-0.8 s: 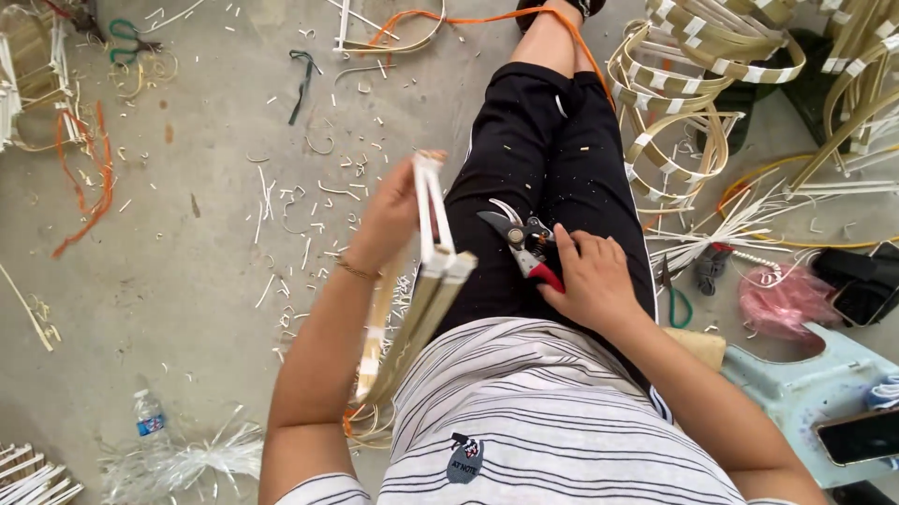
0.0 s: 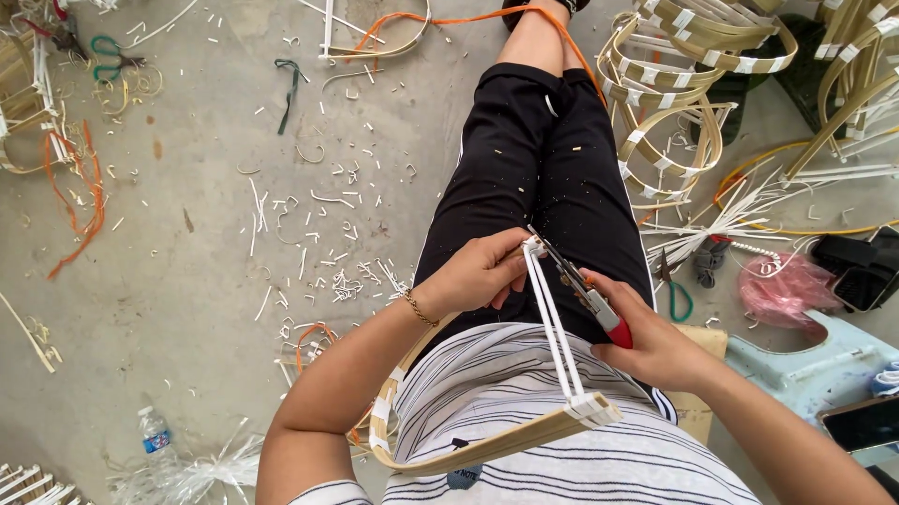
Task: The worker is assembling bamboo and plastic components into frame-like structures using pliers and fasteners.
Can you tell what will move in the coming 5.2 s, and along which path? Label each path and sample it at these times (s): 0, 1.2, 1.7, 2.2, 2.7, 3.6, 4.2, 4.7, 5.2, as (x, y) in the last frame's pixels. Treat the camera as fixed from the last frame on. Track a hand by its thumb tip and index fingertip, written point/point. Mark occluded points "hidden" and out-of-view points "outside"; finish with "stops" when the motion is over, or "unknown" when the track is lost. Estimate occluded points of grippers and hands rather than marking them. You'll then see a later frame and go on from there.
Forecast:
red-handled pruning shears: (587, 296) (532, 288) stops
U-shaped bamboo frame with white crossbars: (492, 379) (539, 238) (578, 172) (365, 52) (385, 26) hidden hidden hidden hidden
U-shaped bamboo frame with white crossbars: (667, 154) (667, 154) (667, 154) (667, 154) (668, 149) (582, 197) (588, 214) (570, 237) (556, 236)
left hand: (530, 257)/(544, 254) (474, 210)/(470, 158) (490, 261)/(482, 215) (326, 124)/(237, 100) (461, 212)/(463, 199) (453, 182)/(472, 211) (456, 206)/(479, 230) (481, 185)/(489, 175) (484, 185)/(494, 180)
right hand: (594, 350)/(583, 271) (608, 233)/(598, 217) (653, 228)/(673, 176) (679, 220)/(698, 193) (619, 161)/(627, 162) (678, 243)/(704, 195) (652, 241)/(652, 200) (622, 297)/(642, 247) (597, 319)/(618, 278)

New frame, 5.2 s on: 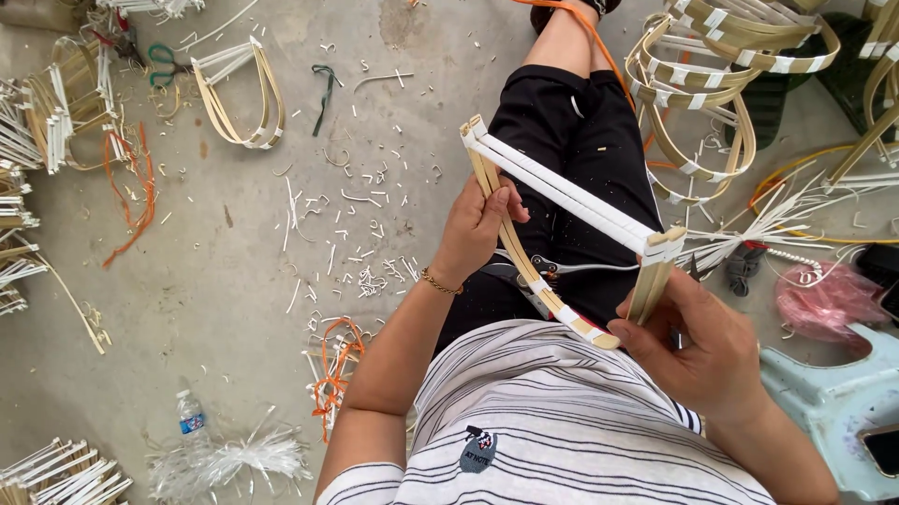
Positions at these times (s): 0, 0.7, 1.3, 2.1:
U-shaped bamboo frame with white crossbars: (573, 238) (700, 287) (548, 254) (494, 310)
left hand: (504, 187)/(514, 181) (565, 194)/(588, 166) (578, 188)/(593, 166) (564, 338)/(559, 326)
right hand: (616, 323)/(639, 282) (666, 205)/(657, 187) (640, 203)/(627, 201) (583, 328)/(604, 354)

